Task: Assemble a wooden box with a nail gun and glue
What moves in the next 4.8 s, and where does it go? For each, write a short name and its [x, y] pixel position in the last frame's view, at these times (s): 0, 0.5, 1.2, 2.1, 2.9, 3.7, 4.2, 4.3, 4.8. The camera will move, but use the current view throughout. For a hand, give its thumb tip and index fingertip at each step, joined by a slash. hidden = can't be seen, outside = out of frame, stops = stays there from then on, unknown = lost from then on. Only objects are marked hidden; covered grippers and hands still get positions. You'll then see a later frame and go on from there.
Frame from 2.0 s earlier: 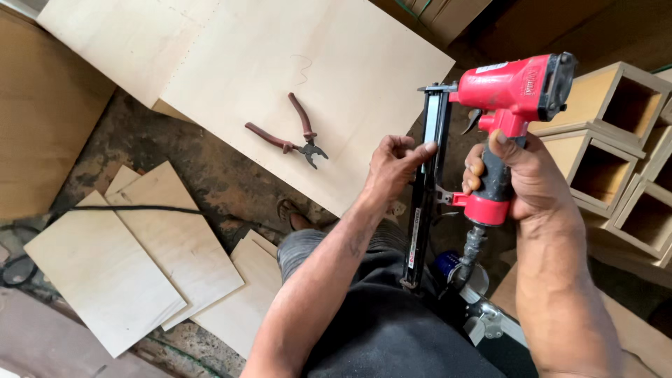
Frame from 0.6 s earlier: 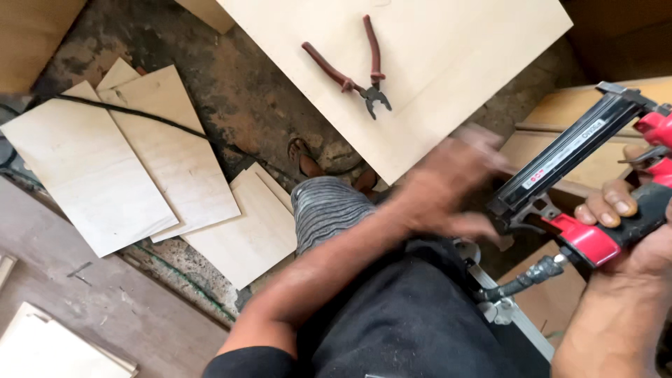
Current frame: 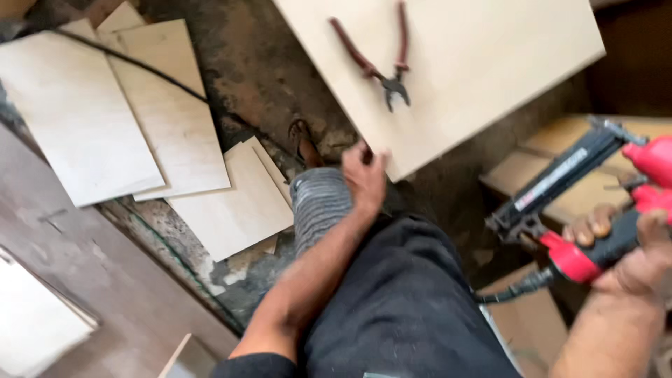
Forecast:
red pneumatic nail gun: [625, 194] [568, 165] [529, 152] [484, 168] [449, 191] [440, 200] stops
left hand: [384, 153]/[371, 143] [392, 159]/[373, 144] [411, 158]/[364, 136] [404, 170]/[375, 147] [404, 206]/[386, 174] [401, 208]/[385, 174] [402, 203]/[384, 175] [402, 204]/[385, 175] [395, 197]/[382, 163]
right hand: [658, 218]/[608, 233] [568, 183]/[568, 162] [518, 177]/[524, 179] [469, 197]/[473, 178] [439, 232]/[448, 209] [422, 238]/[438, 223] [423, 239]/[440, 228] [422, 237]/[438, 226] [419, 230]/[435, 220]

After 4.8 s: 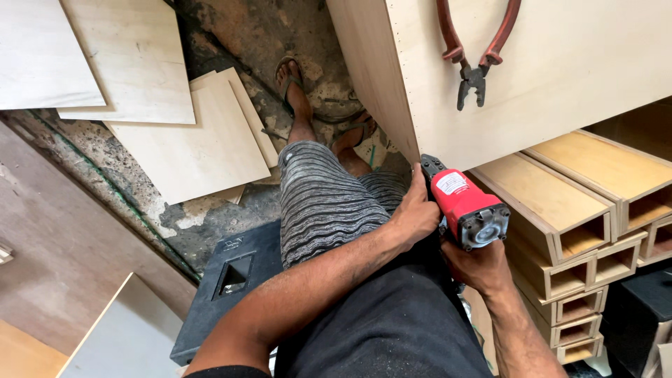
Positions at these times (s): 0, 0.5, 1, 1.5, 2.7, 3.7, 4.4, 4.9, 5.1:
red pneumatic nail gun: [464, 206] [464, 195] [463, 187] [460, 178] [458, 154] [458, 125] [457, 99] [455, 70] [454, 55]
left hand: [440, 213]/[419, 161] [441, 201]/[419, 149] [440, 188]/[418, 138] [430, 179]/[412, 135] [426, 150]/[408, 110] [421, 115]/[404, 78] [415, 74]/[399, 38] [418, 36]/[404, 6] [407, 29]/[390, 1]
right hand: [436, 237]/[452, 227] [437, 229]/[453, 214] [436, 219]/[452, 205] [436, 217]/[449, 206] [433, 192]/[450, 180] [433, 164]/[442, 164] [414, 142]/[436, 132] [415, 112]/[425, 110] [415, 97]/[424, 101]

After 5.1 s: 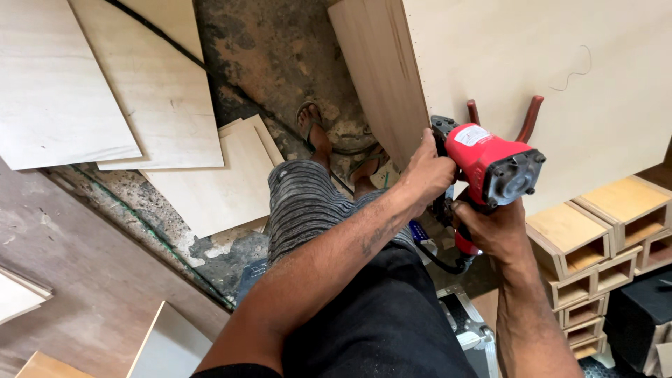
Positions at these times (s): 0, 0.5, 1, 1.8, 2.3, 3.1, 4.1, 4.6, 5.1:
red pneumatic nail gun: [484, 170] [485, 155] [487, 139] [488, 120] [488, 119] [483, 100] [487, 42] [493, 66] [492, 86]
left hand: [455, 174]/[431, 128] [459, 158]/[434, 111] [455, 142]/[427, 96] [448, 124]/[418, 83] [448, 122]/[420, 78] [454, 85]/[414, 42] [435, 43]/[398, 15] [444, 61]/[406, 30] [443, 89]/[409, 55]
right hand: [454, 200]/[460, 202] [445, 194]/[462, 187] [450, 176]/[470, 164] [442, 161]/[460, 146] [443, 163]/[461, 150] [455, 147]/[462, 144] [452, 108]/[460, 85] [457, 130]/[466, 107] [455, 140]/[461, 126]

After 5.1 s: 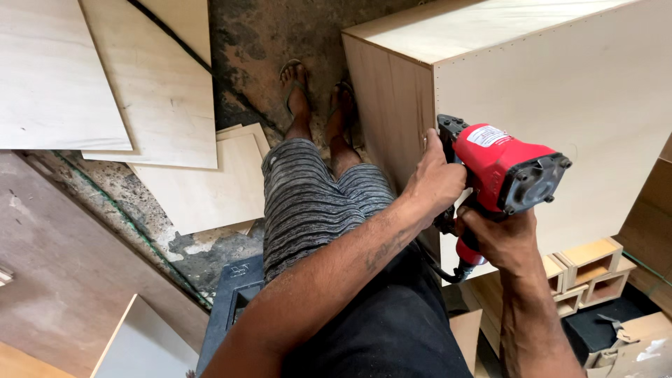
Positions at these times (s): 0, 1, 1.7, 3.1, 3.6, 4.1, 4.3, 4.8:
red pneumatic nail gun: [497, 173] [483, 206] [488, 211] [471, 328] [488, 340] [454, 347] [465, 360] outside
large plywood box: [530, 121] [530, 121] [530, 121] [525, 158] [507, 157] [502, 133] [498, 134] [477, 103]
left hand: [461, 185]/[430, 134] [459, 222]/[430, 168] [464, 227]/[432, 169] [480, 62]/[470, 31] [573, 48]/[552, 4] [556, 73]/outside [482, 126]/[427, 76] [423, 179]/[388, 159]
right hand: [459, 212]/[466, 200] [454, 238]/[465, 226] [449, 243]/[473, 224] [441, 331]/[437, 335] [459, 340]/[449, 350] [430, 348]/[424, 351] [442, 361]/[433, 369] outside

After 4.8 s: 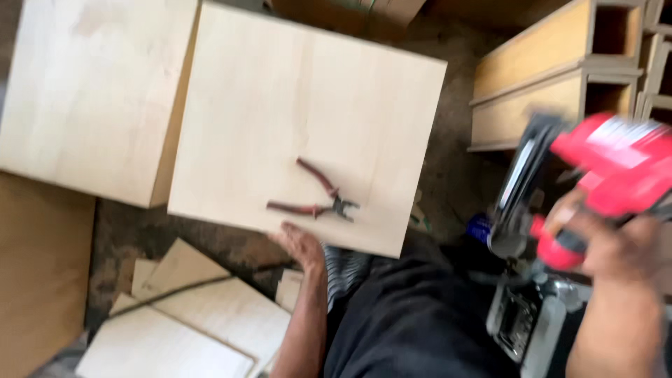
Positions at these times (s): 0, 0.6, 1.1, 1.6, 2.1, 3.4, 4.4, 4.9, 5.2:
red pneumatic nail gun: [598, 178] outside outside [443, 89] [300, 269] [260, 282] [257, 280] [260, 288] [264, 291]
large plywood box: [304, 131] [311, 133] [291, 139] [268, 117] [261, 99] stops
left hand: [283, 224]/[270, 235] [364, 252]/[375, 244] [342, 259]/[348, 259] [244, 280]/[246, 283] [289, 283]/[279, 273] [256, 321]/[261, 297] [260, 315]/[262, 296] [268, 304]/[270, 288] [275, 295]/[275, 280]
right hand: [564, 210]/[567, 215] [641, 26]/outside outside [455, 118]/[475, 129] [326, 281]/[331, 277] [297, 291]/[300, 300] [296, 287]/[293, 294] [298, 294]/[295, 302] [300, 298]/[301, 305]

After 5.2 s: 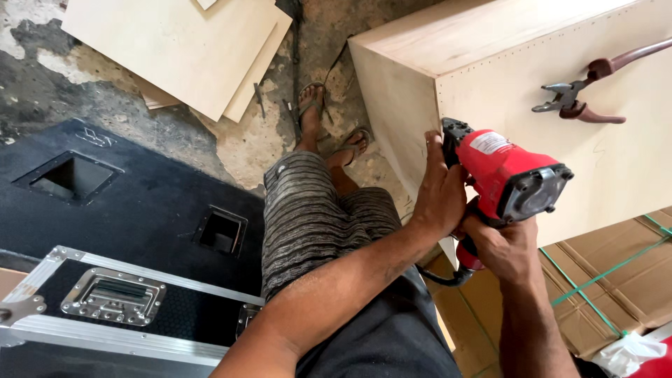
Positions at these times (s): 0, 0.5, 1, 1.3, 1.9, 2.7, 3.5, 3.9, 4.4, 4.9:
red pneumatic nail gun: [500, 178] [499, 196] [498, 208] [495, 214] [501, 228] [499, 236] [500, 247] [498, 258] [493, 259] [529, 308]
left hand: [460, 167]/[436, 136] [462, 183]/[434, 148] [467, 197]/[439, 162] [464, 206]/[438, 168] [469, 219]/[441, 179] [469, 230]/[442, 191] [469, 240]/[444, 200] [472, 249]/[442, 206] [469, 252]/[446, 211] [455, 158]/[430, 123]
right hand: [462, 217]/[458, 220] [463, 230]/[458, 235] [458, 240]/[457, 226] [459, 247]/[458, 233] [464, 260]/[462, 262] [461, 266]/[462, 261] [463, 274]/[463, 263] [461, 285]/[462, 293] [463, 288]/[458, 292] [497, 327]/[510, 299]

